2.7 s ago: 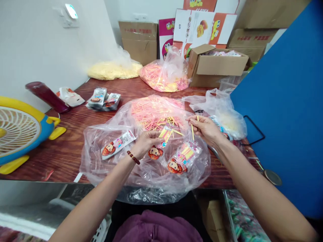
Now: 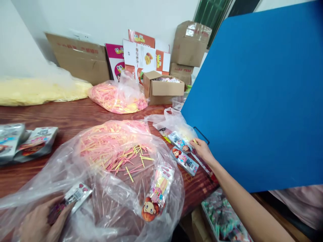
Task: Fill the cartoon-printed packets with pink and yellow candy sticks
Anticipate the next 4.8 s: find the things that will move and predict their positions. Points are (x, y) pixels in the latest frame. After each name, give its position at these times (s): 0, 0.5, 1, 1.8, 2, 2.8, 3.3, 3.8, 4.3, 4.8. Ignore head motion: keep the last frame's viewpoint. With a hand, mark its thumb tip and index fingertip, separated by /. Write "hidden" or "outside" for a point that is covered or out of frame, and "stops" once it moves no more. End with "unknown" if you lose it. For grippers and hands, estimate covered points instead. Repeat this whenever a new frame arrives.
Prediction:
cartoon-printed candy packet: (68, 202) (68, 202) (68, 202) (66, 209) (69, 204) (85, 204) (94, 210) (99, 209) (112, 184) (115, 190)
bunch of pink and yellow candy sticks: hidden hidden hidden hidden hidden hidden (135, 155) (134, 160) (124, 172) (135, 167)
right hand: (190, 141)/(191, 146) (165, 124)/(166, 121) (180, 131)/(182, 128) (120, 162)/(114, 160) (118, 161)/(115, 161) (132, 159)/(131, 161) (129, 161)/(127, 160) (128, 166)/(131, 165) (117, 182)/(122, 181) (128, 169)/(129, 167)

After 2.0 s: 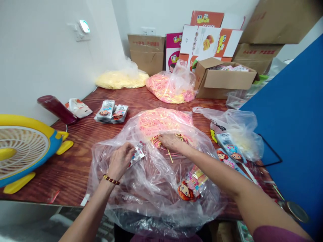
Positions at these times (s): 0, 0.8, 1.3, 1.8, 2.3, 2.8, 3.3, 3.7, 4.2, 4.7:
cartoon-printed candy packet: (132, 157) (143, 162) (147, 169) (150, 170) (160, 158) (160, 162) (160, 155) (155, 158) (149, 182) (155, 185)
bunch of pink and yellow candy sticks: hidden hidden (179, 142) (177, 146) (171, 152) (179, 151) (180, 151) (177, 151) (172, 145) (162, 155)
left hand: (135, 149)/(135, 152) (147, 152)/(147, 152) (149, 157)/(148, 156) (151, 158)/(149, 157) (162, 148)/(161, 148) (169, 153)/(167, 156) (166, 147)/(165, 149) (160, 147)/(158, 148) (155, 163)/(151, 166) (161, 167)/(157, 172)
right hand: (163, 141)/(160, 140) (175, 144)/(174, 145) (173, 144)/(172, 143) (172, 148)/(174, 148) (165, 156)/(168, 157) (174, 150)/(174, 149) (173, 151)/(174, 148) (171, 153)/(171, 153) (167, 147)/(173, 148) (162, 158)/(164, 161)

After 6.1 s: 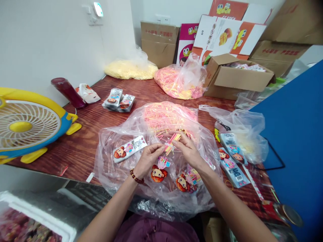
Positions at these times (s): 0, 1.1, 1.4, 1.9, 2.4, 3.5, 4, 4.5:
cartoon-printed candy packet: (162, 165) (169, 147) (171, 153) (192, 176) stops
bunch of pink and yellow candy sticks: (173, 143) (171, 142) (175, 145) (199, 171) stops
left hand: (167, 149)/(168, 152) (169, 140)/(172, 137) (176, 151)/(172, 151) (184, 169)/(188, 162) (181, 178)/(187, 168) (138, 145)/(137, 139) (145, 131)/(141, 119) (144, 134)/(141, 124)
right hand: (171, 141)/(167, 134) (182, 137)/(183, 141) (185, 142)/(186, 142) (201, 165)/(204, 168) (178, 146)/(178, 139) (179, 136)/(176, 134) (173, 138)/(173, 136) (174, 142)/(174, 139)

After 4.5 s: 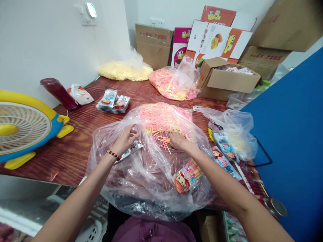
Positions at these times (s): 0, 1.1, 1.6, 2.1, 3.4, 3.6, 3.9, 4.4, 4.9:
cartoon-printed candy packet: (127, 151) (127, 151) (127, 151) (127, 151) (139, 155) (141, 156) (146, 155) (140, 158) (144, 163)
bunch of pink and yellow candy sticks: hidden hidden hidden hidden (169, 140) (174, 137) (172, 136) (159, 143) (164, 135)
left hand: (139, 134)/(136, 125) (132, 145)/(132, 140) (133, 144)/(132, 139) (132, 144)/(131, 141) (146, 142)/(147, 141) (149, 142)/(147, 145) (156, 143)/(154, 148) (144, 142)/(144, 144) (158, 147)/(153, 155)
right hand: (169, 142)/(169, 139) (169, 142)/(168, 141) (168, 142)/(166, 142) (168, 138)/(168, 142) (165, 142)/(165, 143) (171, 134)/(169, 134) (164, 139)/(165, 143) (158, 144)/(160, 150) (161, 141)/(162, 145)

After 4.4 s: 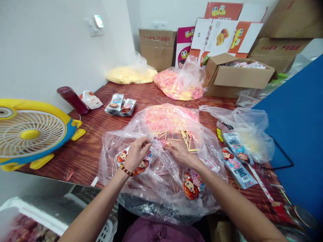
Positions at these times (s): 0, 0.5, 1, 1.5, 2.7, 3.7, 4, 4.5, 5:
cartoon-printed candy packet: (147, 159) (151, 165) (161, 167) (168, 159) (175, 152) (188, 166) (201, 179) stops
bunch of pink and yellow candy sticks: (166, 145) (171, 136) (192, 130) (181, 138) (177, 140) (192, 155) (206, 170) stops
left hand: (151, 143)/(151, 145) (165, 148)/(160, 156) (170, 149)/(168, 157) (173, 146)/(173, 148) (178, 145)/(179, 143) (190, 163)/(186, 163) (189, 174)/(192, 168) (198, 180)/(196, 171) (195, 181)/(198, 174)
right hand: (165, 145)/(167, 151) (168, 142)/(169, 146) (188, 124)/(184, 126) (175, 134)/(170, 134) (180, 141)/(184, 147) (194, 153)/(201, 158) (209, 167)/(218, 175) (211, 174)/(217, 182) (213, 179)/(226, 190)

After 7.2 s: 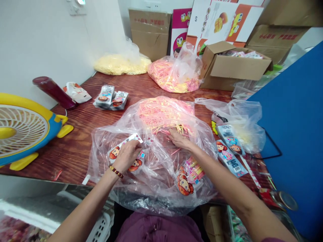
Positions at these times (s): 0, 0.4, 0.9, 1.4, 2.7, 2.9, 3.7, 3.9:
cartoon-printed candy packet: (137, 159) (144, 158) (147, 156) (147, 160) (150, 161) (149, 161) (152, 158) (153, 157)
bunch of pink and yellow candy sticks: hidden (174, 131) (171, 134) (173, 133) (165, 131) (167, 130) (172, 132) (168, 134)
left hand: (140, 148)/(141, 150) (147, 147)/(148, 148) (151, 144)/(150, 146) (150, 146)/(150, 148) (159, 146)/(154, 154) (158, 146)/(156, 153) (159, 144)/(161, 147) (161, 143)/(162, 146)
right hand: (169, 135)/(167, 135) (169, 134)/(168, 134) (168, 135)/(168, 136) (168, 134)/(167, 131) (162, 139)/(161, 141) (166, 134)/(166, 136) (169, 130)/(162, 132) (163, 132)/(157, 130)

